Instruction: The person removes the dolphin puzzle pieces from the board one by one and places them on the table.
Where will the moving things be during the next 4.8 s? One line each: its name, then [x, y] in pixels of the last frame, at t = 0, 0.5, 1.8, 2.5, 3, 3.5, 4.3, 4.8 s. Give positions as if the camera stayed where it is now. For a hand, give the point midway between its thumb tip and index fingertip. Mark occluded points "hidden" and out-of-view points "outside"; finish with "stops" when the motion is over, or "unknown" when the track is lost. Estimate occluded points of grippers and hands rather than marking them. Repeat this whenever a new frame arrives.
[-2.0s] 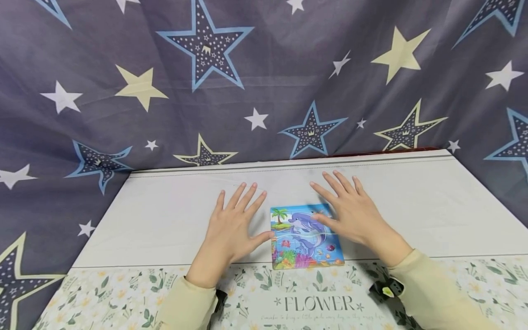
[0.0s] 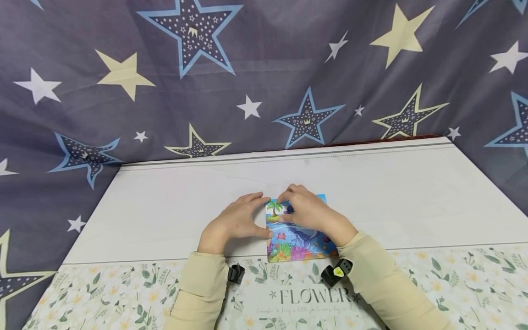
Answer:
palm tree puzzle piece: [276, 209] [276, 209] [278, 208] [299, 189] [323, 175] [336, 175] [335, 181] [334, 182]
right hand: [272, 211] [272, 210] [275, 202] [296, 182] [320, 169] [332, 169] [332, 175] [330, 174]

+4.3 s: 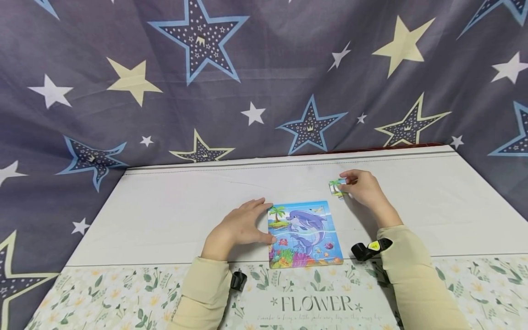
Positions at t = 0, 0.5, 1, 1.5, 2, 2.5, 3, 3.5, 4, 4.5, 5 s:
right hand: [334, 181] [333, 179] [316, 182] [299, 194] [286, 207] [283, 215] [283, 218] [283, 218] [283, 214] [287, 209] [290, 205]

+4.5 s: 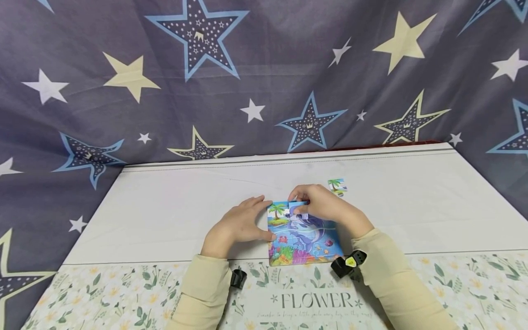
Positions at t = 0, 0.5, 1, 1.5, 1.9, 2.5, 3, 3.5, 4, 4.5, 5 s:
dolphin head puzzle piece: [298, 209] [299, 207] [310, 199] [325, 189] [339, 183] [357, 178] [363, 182] stops
right hand: [286, 207] [290, 203] [301, 195] [315, 184] [330, 177] [349, 169] [356, 173] [360, 178] [360, 177] [352, 173] [330, 177]

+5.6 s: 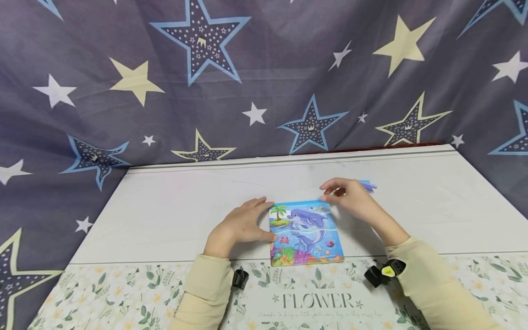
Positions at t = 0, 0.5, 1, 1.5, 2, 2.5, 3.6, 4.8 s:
sky and dolphin back puzzle piece: [320, 209] [320, 209] [320, 209] [319, 209] [318, 208] [318, 209] [344, 189] [382, 180]
right hand: [316, 194] [309, 205] [308, 213] [307, 212] [307, 212] [310, 203] [340, 184] [378, 172]

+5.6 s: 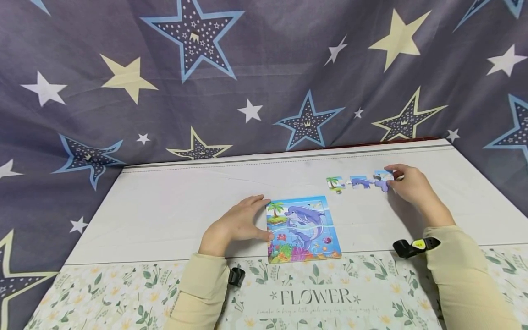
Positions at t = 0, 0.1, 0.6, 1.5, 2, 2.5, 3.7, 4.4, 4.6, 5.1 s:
right hand: [380, 174] [380, 175] [381, 177] [362, 171] [340, 176] [322, 185] [283, 214] [278, 225] stops

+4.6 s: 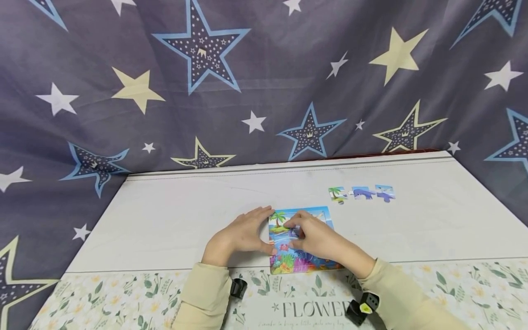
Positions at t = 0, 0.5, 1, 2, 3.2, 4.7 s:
red fish puzzle piece: [282, 244] [283, 243] [284, 241] [283, 241] [316, 207] [343, 211]
right hand: [281, 235] [281, 236] [281, 234] [284, 232] [314, 200] [341, 204]

